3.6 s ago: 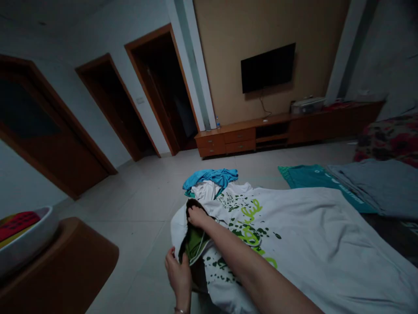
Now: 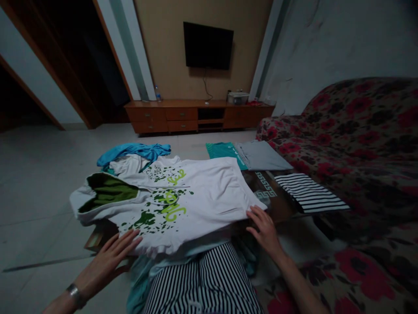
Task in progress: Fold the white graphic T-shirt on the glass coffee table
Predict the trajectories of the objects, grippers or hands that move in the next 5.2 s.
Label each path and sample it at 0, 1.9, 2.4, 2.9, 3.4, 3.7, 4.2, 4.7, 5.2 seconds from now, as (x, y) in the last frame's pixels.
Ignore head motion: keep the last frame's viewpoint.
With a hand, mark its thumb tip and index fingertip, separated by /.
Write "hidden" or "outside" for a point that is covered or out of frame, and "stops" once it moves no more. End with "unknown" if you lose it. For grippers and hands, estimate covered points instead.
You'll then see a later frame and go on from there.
white hooded T-shirt with green graphic: (183, 202) (190, 200) (187, 195) (190, 195) (186, 200) (186, 202) (188, 201) (187, 200) (184, 201)
right hand: (250, 226)/(247, 213) (275, 190)/(271, 192) (246, 173)/(246, 176) (247, 176)/(245, 176) (176, 174)/(178, 175) (173, 187)/(172, 188) (180, 174)/(181, 174) (179, 175)/(177, 174) (176, 175)/(176, 174)

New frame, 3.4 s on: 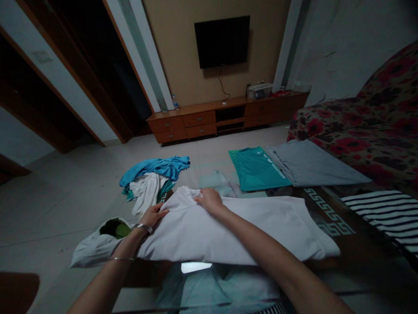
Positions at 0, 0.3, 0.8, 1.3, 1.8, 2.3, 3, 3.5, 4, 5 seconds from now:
white hooded T-shirt with green graphic: (212, 234) (212, 238) (213, 234) (213, 233) (210, 232) (212, 230) (215, 227) (228, 229) (247, 233) (214, 222)
left hand: (170, 210)/(169, 210) (168, 212)/(169, 210) (167, 211)/(165, 210) (169, 209)/(170, 209) (165, 214)/(162, 210) (184, 195)/(182, 193) (183, 188)/(180, 186) (208, 201)/(208, 201) unknown
right hand: (197, 198)/(201, 198) (195, 217)/(195, 218) (203, 196)/(204, 195) (201, 198)/(200, 195) (198, 197)/(198, 195) (198, 196)/(197, 193) (228, 193)/(226, 193) (258, 204)/(256, 201) (284, 200)/(280, 197) (267, 201)/(268, 190)

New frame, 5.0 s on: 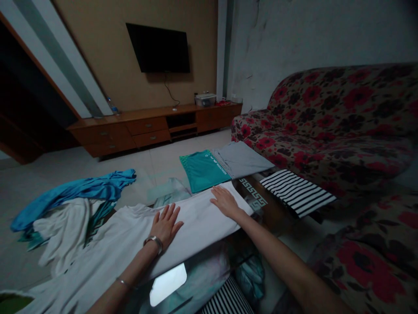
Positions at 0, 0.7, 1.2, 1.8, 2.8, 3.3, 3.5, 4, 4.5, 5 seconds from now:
white hooded T-shirt with green graphic: (144, 237) (96, 287) (91, 312) (87, 302) outside outside outside (104, 295) (103, 280) (113, 271)
left hand: (181, 222)/(179, 208) (179, 223)/(179, 209) (233, 217)/(230, 204) (241, 221)/(233, 208) (144, 236)/(145, 221) (126, 289)/(129, 266) (104, 304)/(107, 280) (113, 267)/(117, 250) (113, 269)/(113, 250) (111, 268)/(112, 249)
right hand: (210, 200)/(211, 190) (254, 200)/(252, 202) unknown

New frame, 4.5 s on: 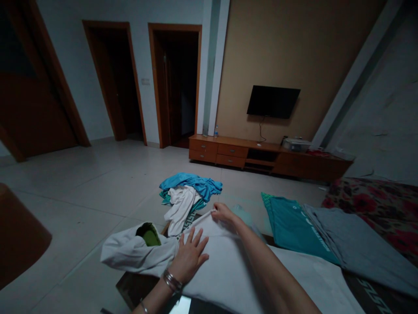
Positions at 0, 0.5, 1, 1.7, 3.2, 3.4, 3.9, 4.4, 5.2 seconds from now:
left hand: (206, 256)/(209, 239) (205, 253)/(208, 237) (185, 233)/(187, 223) (189, 224)/(189, 224) (213, 232)/(214, 225) (217, 236)/(218, 224) (191, 232)/(199, 227) (112, 244)/(116, 239) (99, 244)/(113, 234)
right hand: (215, 215)/(212, 213) (214, 206)/(213, 205) (212, 215)/(211, 214) (216, 213)/(214, 212) (233, 215)/(236, 217) (233, 222)/(232, 217) (223, 249)/(218, 241) (224, 253)/(219, 245) (225, 252)/(219, 244)

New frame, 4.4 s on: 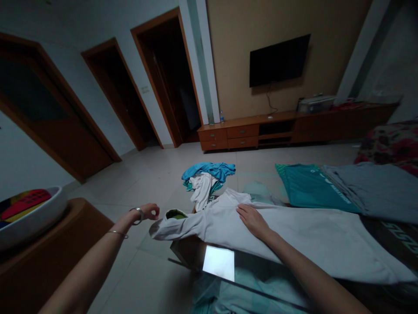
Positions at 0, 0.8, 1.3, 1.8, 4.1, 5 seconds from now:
white hooded T-shirt with green graphic: (251, 230) (250, 231) (250, 231) (250, 231) (279, 234) (273, 232)
left hand: (159, 219)/(160, 216) (151, 220)/(157, 214) unknown
right hand: (241, 216)/(236, 211) (241, 215)/(237, 211) (242, 215)/(237, 211) (241, 215)/(237, 211) (259, 265)/(251, 259) (248, 215)/(248, 211)

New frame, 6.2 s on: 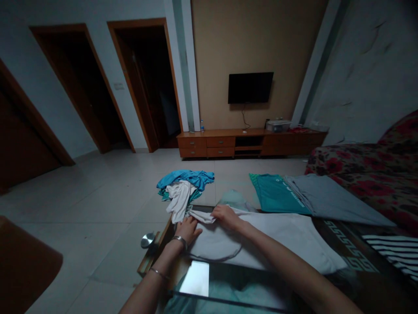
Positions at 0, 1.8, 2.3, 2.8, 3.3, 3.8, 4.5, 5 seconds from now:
left hand: (200, 229)/(199, 223) (219, 238)/(222, 227) (233, 216)/(231, 212) (227, 211)/(227, 213) (237, 225)/(236, 214) (240, 230)/(239, 218) (239, 231)/(238, 219) (242, 224)/(240, 214)

